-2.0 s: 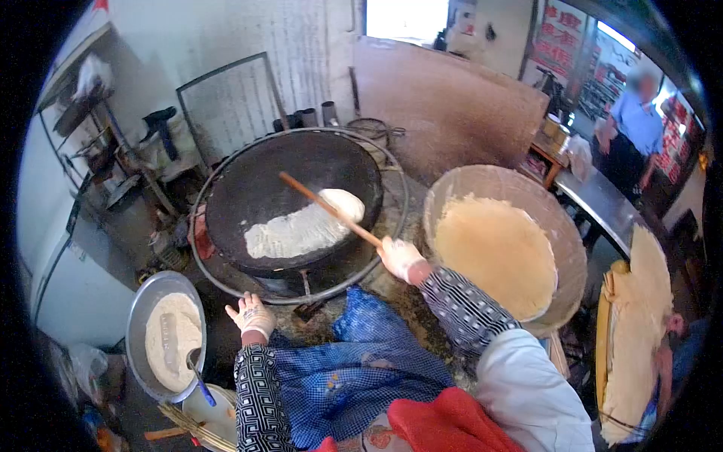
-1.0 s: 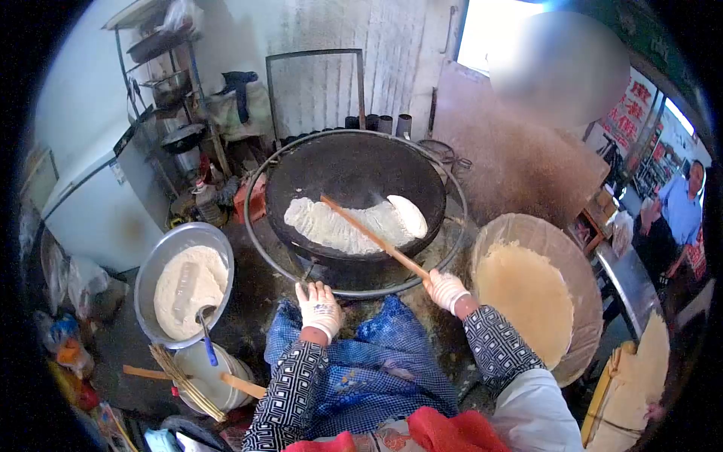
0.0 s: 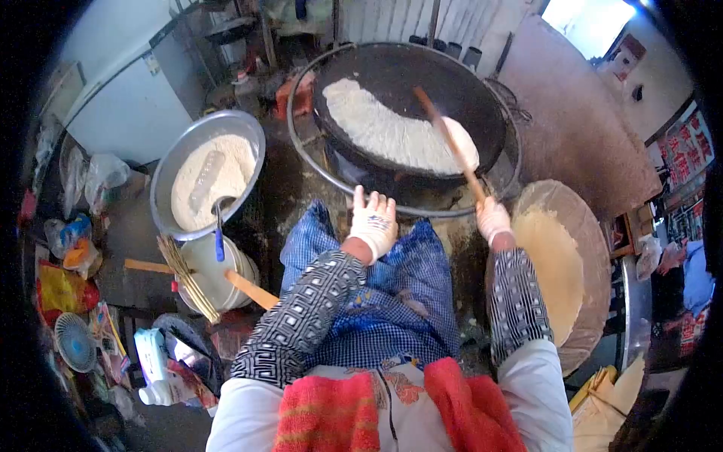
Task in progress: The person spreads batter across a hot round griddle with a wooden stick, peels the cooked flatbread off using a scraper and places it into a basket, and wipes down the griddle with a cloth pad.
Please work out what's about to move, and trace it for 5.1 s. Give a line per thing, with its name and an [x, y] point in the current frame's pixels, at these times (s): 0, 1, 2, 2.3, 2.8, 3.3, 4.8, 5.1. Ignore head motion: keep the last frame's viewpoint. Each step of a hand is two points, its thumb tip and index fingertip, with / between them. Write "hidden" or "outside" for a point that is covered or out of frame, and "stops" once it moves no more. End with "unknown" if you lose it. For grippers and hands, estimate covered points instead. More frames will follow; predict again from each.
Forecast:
wooden spreading stick: [450, 145] [460, 151] [458, 135] [464, 145] [441, 160] [455, 153] [462, 152] [470, 160]
round rotating griddle with metal ring: [407, 113] [416, 124] [408, 118] [408, 124] [406, 134] [408, 134] stops
white dough lump: [461, 145] [465, 146] [467, 142] [470, 146] [458, 159] [463, 157] [469, 157] [476, 162]
left hand: [391, 225]/[388, 200] [338, 193]/[333, 173] [353, 204]/[345, 184] [338, 198]/[332, 179] [386, 242]/[381, 217] [363, 224]/[358, 201] [352, 215]/[350, 199] [340, 208]/[339, 193]
right hand: [478, 203]/[487, 204] [488, 205]/[494, 208] [482, 191]/[488, 194] [485, 203]/[493, 204] [470, 222]/[478, 223] [477, 210]/[484, 214] [478, 209]/[485, 211] [484, 215]/[492, 218]

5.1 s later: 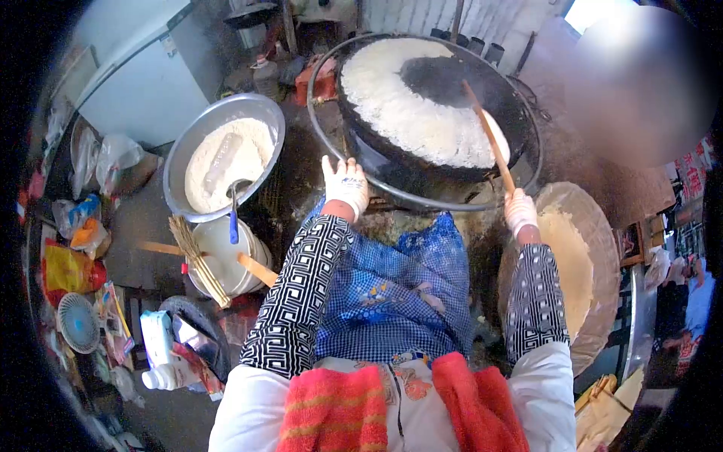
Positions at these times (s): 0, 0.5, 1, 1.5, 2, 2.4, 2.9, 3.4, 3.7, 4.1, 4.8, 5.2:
wooden spreading stick: [490, 136] [479, 130] [464, 128] [487, 136] [476, 131] [485, 127] [482, 138] [452, 131] [463, 141] [479, 139] [483, 132] [470, 136]
white dough lump: [496, 138] [488, 133] [480, 131] [494, 136] [483, 130] [492, 133] [489, 139] [477, 134] [478, 138] [484, 138] stops
left hand: [357, 178]/[356, 164] [407, 208]/[400, 183] [380, 189]/[374, 168] [359, 182]/[351, 157] [402, 201]/[400, 179] [383, 188]/[382, 171] [359, 179]/[357, 161] [393, 206]/[388, 179] [379, 197]/[375, 174] [366, 186]/[362, 167] [404, 210]/[401, 183] [385, 195]/[386, 177]
right hand: [506, 192]/[515, 196] [503, 191]/[512, 194] [500, 188]/[502, 195] [507, 192]/[513, 199] [501, 192]/[509, 195] [502, 184]/[510, 188] [506, 197]/[512, 201] [490, 196]/[498, 198] [499, 197]/[507, 201] [503, 201]/[511, 204] [500, 190]/[507, 195] [499, 199]/[506, 203]

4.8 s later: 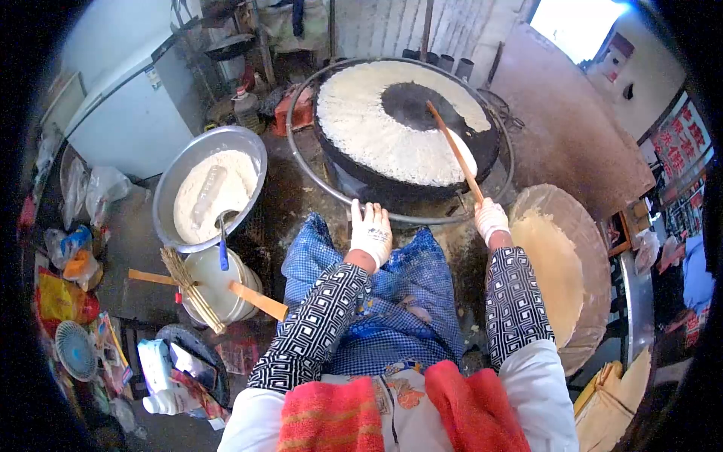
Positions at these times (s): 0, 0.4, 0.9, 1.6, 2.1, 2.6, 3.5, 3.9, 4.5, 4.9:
wooden spreading stick: [456, 151] [444, 157] [460, 154] [439, 156] [455, 154] [446, 159] [430, 191] [431, 160] [431, 150] [440, 147]
white dough lump: [463, 154] [458, 155] [467, 156] [455, 154] [463, 156] [453, 155] [422, 157] [429, 143] [434, 131] [435, 129]
left hand: [386, 232]/[381, 207] [367, 220]/[366, 203] [343, 207]/[339, 190] [359, 216]/[357, 198] [334, 202]/[330, 189] [381, 224]/[380, 207] [392, 232]/[390, 209] [364, 216]/[361, 198] [326, 199]/[322, 180] [310, 187]/[309, 175]
right hand: [476, 204]/[483, 209] [475, 213]/[483, 217] [478, 210]/[485, 212] [474, 211]/[483, 212] [476, 207]/[484, 214] [473, 217]/[482, 220] [475, 256]/[485, 256] [468, 218]/[476, 221] [462, 199]/[467, 206] [467, 197]/[475, 203]

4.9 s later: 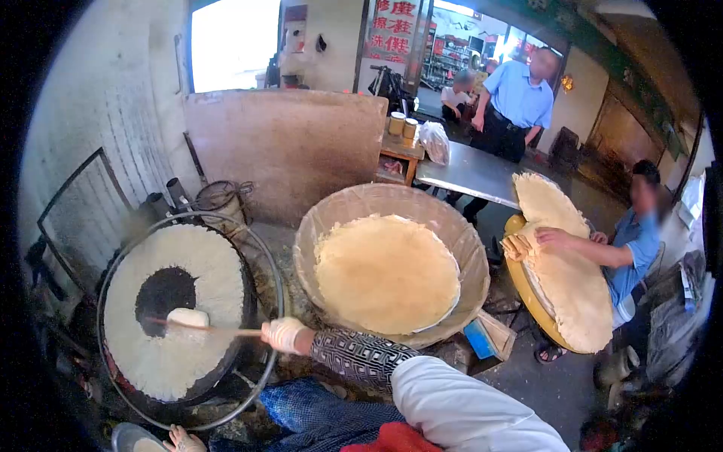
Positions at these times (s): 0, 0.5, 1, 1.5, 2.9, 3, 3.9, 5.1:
wooden spreading stick: [207, 328] [182, 341] [196, 324] [190, 319] [204, 311] [211, 295] [208, 305] [205, 318]
round rotating griddle with metal ring: [176, 313] [166, 316] [157, 334] [161, 342] [161, 345] [163, 343] [179, 312] [183, 315]
white dough lump: [189, 320] [174, 318] [176, 314] [178, 311] [178, 299] [184, 288] [179, 294] [180, 299]
left hand: [194, 436]/[182, 427] [218, 438]/[194, 426] [194, 438]/[180, 428] [174, 436]/[161, 426] [189, 440]/[176, 430] [178, 438]/[168, 430] [197, 444]/[181, 432] [210, 441]/[191, 427]
right hand: [263, 336]/[273, 330] [251, 345]/[259, 345] [257, 332]/[267, 325] [259, 329]/[264, 322] [267, 318]/[275, 312] [272, 303]/[280, 297] [261, 317]/[270, 314] [253, 323]/[263, 320]

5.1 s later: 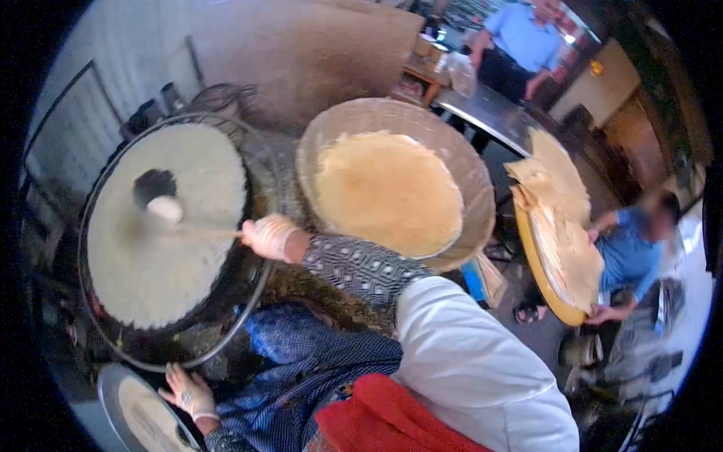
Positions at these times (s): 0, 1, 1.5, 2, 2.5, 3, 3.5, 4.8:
wooden spreading stick: [192, 231] [195, 214] [189, 218] [193, 230] [197, 217] [200, 202] [197, 236] [221, 229]
white dough lump: [165, 209] [169, 203] [158, 209] [170, 198] [173, 198] [173, 192] [174, 202] [162, 217]
left hand: [194, 378]/[174, 364] [191, 379]/[171, 366] [190, 366]/[173, 355] [218, 373]/[194, 360] [190, 378]/[171, 367] [218, 366]/[195, 355] [180, 368]/[159, 357] [158, 367]/[158, 367]
right hand: [248, 235]/[259, 232] [251, 229]/[254, 224] [250, 233]/[258, 228] [250, 235]/[260, 230] [251, 233]/[259, 229] [262, 219]/[272, 213] [267, 234]/[277, 231] [278, 294]/[274, 274]

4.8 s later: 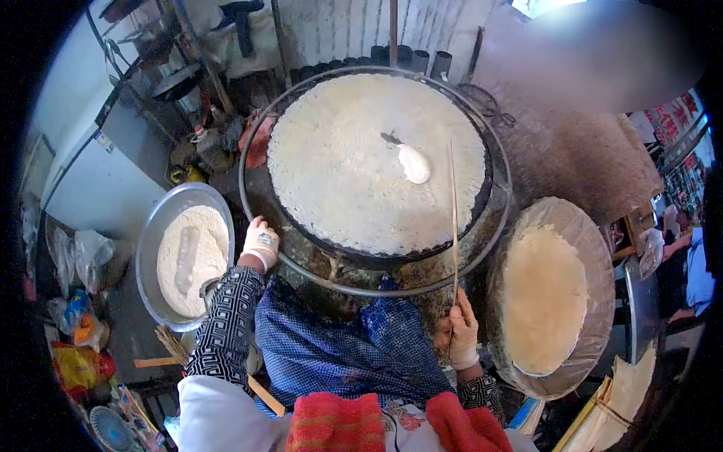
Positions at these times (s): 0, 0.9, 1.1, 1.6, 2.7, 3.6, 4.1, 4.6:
wooden spreading stick: [454, 224] [407, 221] [415, 273] [388, 222] [345, 222] [369, 189] [355, 233] [364, 242]
metal ladle with blue handle: [208, 298] [206, 306] [206, 304] [174, 292] [303, 197] [203, 285] [212, 298] [212, 298]
white dough lump: [415, 165] [390, 141] [393, 143] [378, 135] [305, 155] hidden hidden hidden
left hand: [271, 245]/[269, 244] [224, 326]/[207, 310] [218, 338]/[206, 319] [201, 332]/[182, 316] [315, 217]/[320, 217] [218, 294]/[206, 275] [314, 282]/[310, 280] [383, 374]/[374, 368]
right hand: [451, 310]/[455, 291] [416, 278]/[413, 264] [417, 296]/[414, 280] [389, 275]/[389, 262] [381, 308]/[378, 289] [409, 258]/[406, 246] [419, 319]/[399, 315] [432, 302]/[428, 280]

